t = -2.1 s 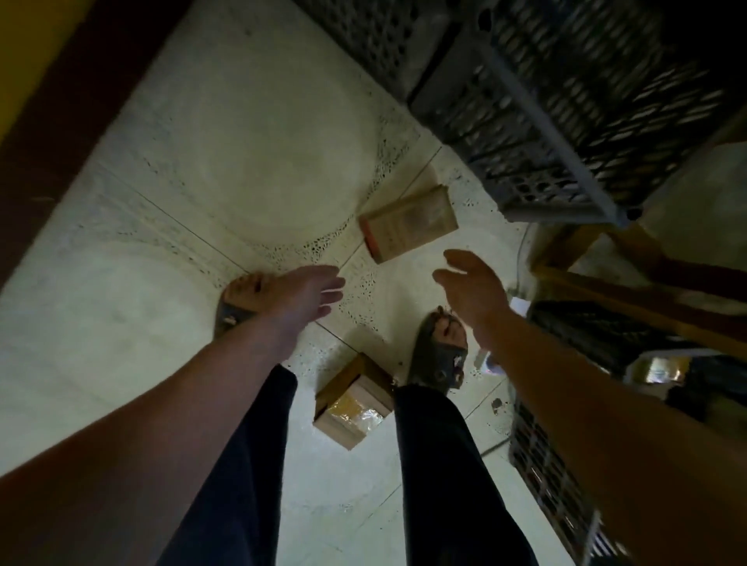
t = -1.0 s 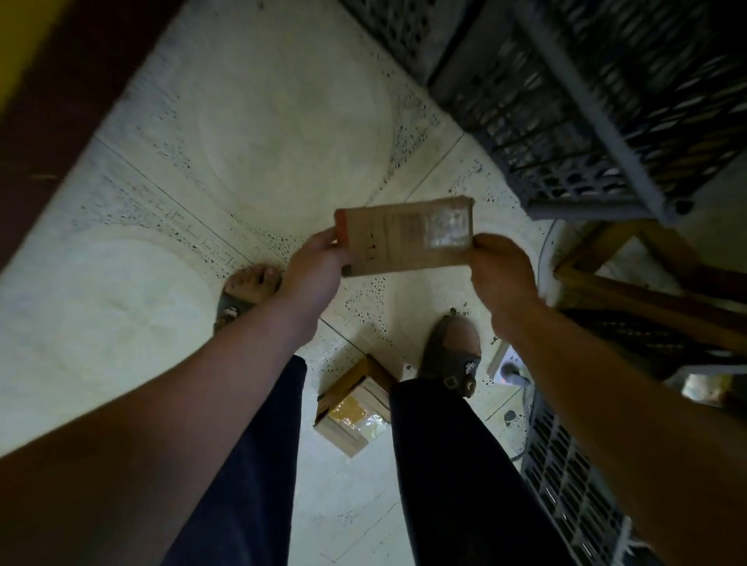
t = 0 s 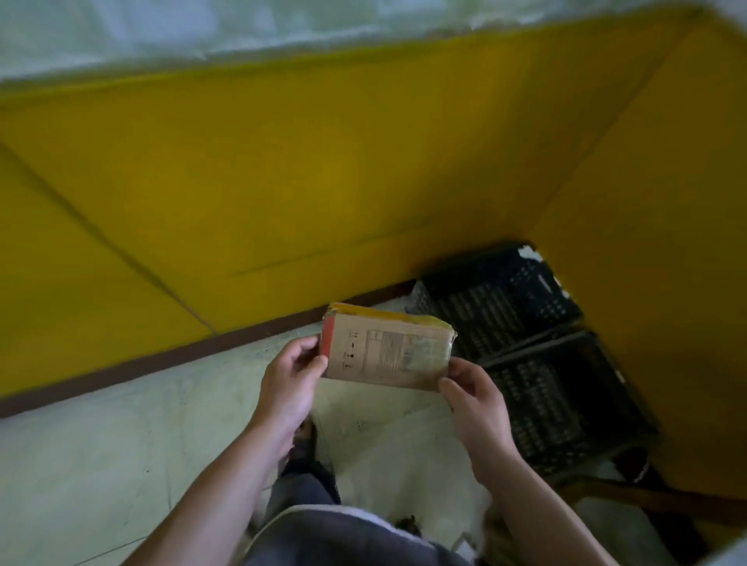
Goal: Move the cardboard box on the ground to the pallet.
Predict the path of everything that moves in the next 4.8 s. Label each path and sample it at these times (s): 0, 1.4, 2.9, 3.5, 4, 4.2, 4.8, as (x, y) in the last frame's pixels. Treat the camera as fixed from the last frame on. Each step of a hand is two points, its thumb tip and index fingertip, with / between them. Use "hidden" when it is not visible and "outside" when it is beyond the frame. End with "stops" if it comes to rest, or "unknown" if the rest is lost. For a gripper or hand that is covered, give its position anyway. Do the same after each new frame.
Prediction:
long cardboard box with yellow tape and red edge: (386, 348) outside hidden hidden hidden hidden hidden
left hand: (323, 355)/(326, 336) outside unknown
right hand: (439, 377)/(440, 356) outside unknown

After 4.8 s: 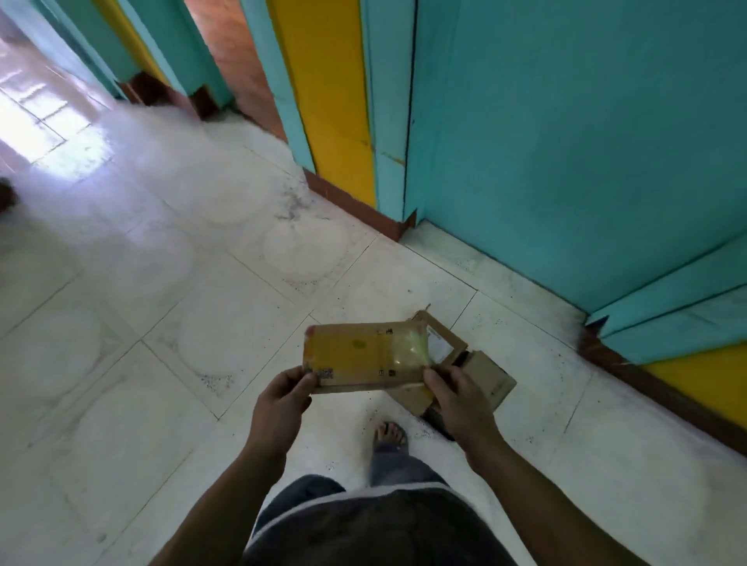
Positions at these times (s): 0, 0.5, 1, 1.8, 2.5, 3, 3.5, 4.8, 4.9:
long cardboard box with yellow tape and red edge: (366, 356) (387, 303) (411, 306) (441, 331) (432, 330) (432, 330) (432, 330) hidden hidden
left hand: (308, 371)/(317, 366) (345, 307)/(349, 305) (379, 303)/(383, 300) (411, 325)/(413, 325) (395, 322)/(402, 323) (407, 307)/(415, 312) (505, 423)/(518, 441) unknown
right hand: (426, 367)/(423, 369) (425, 339)/(420, 338) (434, 342)/(431, 337) (445, 363)/(443, 361) (438, 369)/(439, 367) (425, 380)/(424, 372) outside unknown

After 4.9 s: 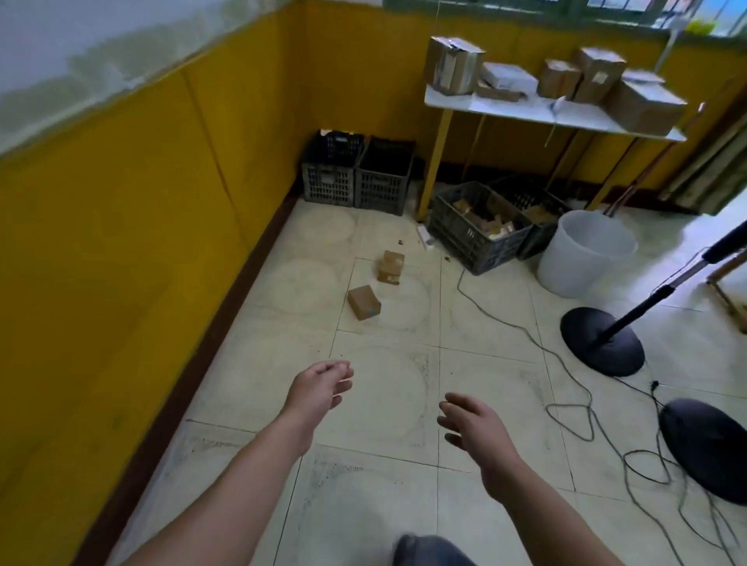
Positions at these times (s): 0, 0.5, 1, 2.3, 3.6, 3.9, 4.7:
plain creased brown cardboard box: (363, 302) (363, 302) (363, 302) (366, 304) (364, 161) (353, 139) (323, 137)
left hand: (342, 366)/(352, 364) (366, 258)/(369, 262) (334, 225)/(337, 230) (359, 287)/(361, 287) (345, 146)/(344, 147) (334, 124)/(331, 127) (326, 130)/(313, 132)
right hand: (444, 407)/(442, 395) (434, 269)/(432, 271) (390, 234)/(392, 239) (374, 306)/(375, 313) (383, 146)/(381, 142) (370, 118)/(370, 110) (350, 110)/(343, 104)

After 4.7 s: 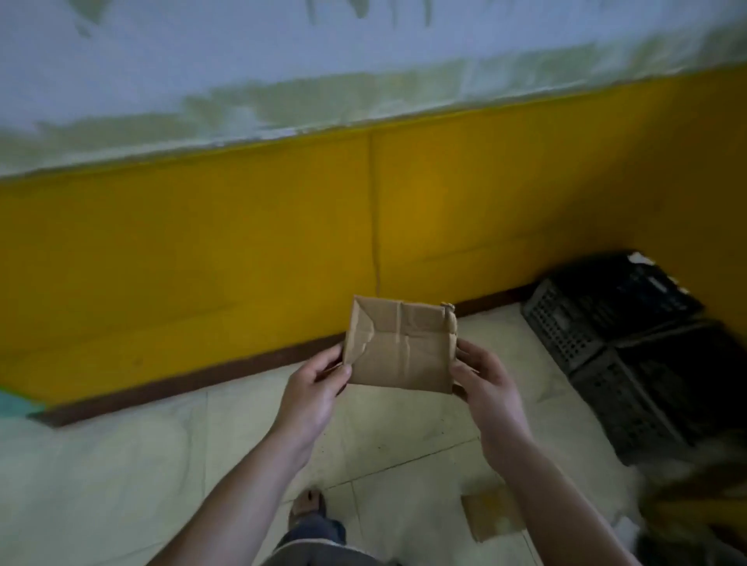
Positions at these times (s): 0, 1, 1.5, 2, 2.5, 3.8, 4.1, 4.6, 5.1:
plain creased brown cardboard box: (400, 344) outside outside outside outside outside outside outside outside
left hand: (351, 365)/(346, 343) outside outside unknown
right hand: (454, 365)/(452, 342) outside outside outside outside outside outside outside outside

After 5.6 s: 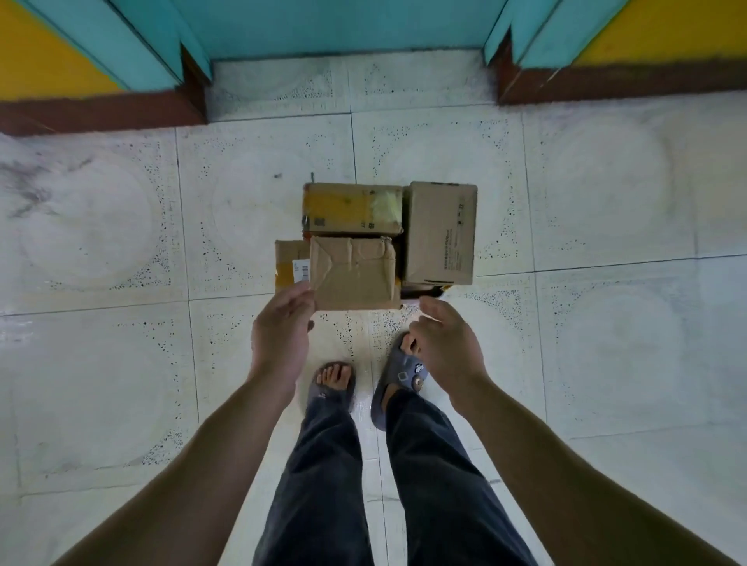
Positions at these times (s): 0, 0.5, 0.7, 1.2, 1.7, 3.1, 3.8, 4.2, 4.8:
left hand: (308, 300)/(317, 283) (350, 305)/(386, 281) outside unknown
right hand: (405, 325)/(408, 297) (607, 483)/(605, 401) outside unknown

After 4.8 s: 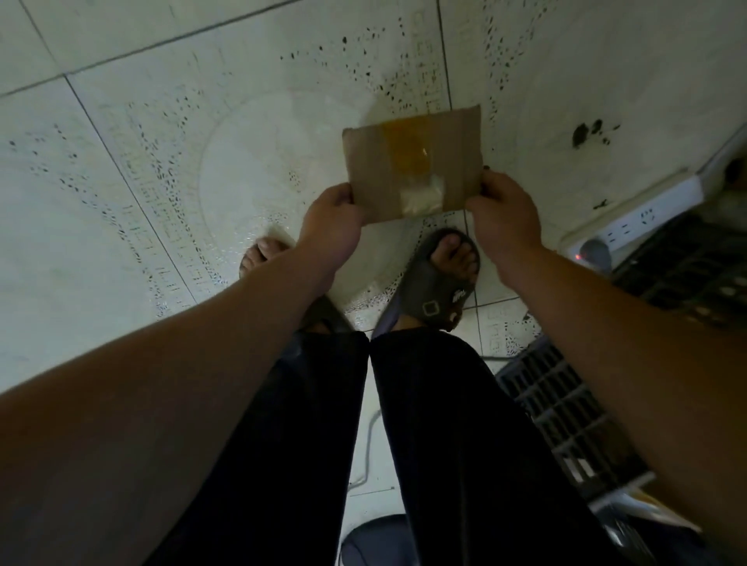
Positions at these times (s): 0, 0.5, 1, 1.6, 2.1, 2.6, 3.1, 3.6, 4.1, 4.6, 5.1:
small cardboard box with yellow tape down the middle: (413, 165) (393, 121) hidden hidden hidden hidden hidden hidden hidden hidden outside
left hand: (369, 215)/(374, 191) (190, 196)/(180, 119) unknown
right hand: (472, 196)/(460, 177) (567, 172)/(558, 123) unknown

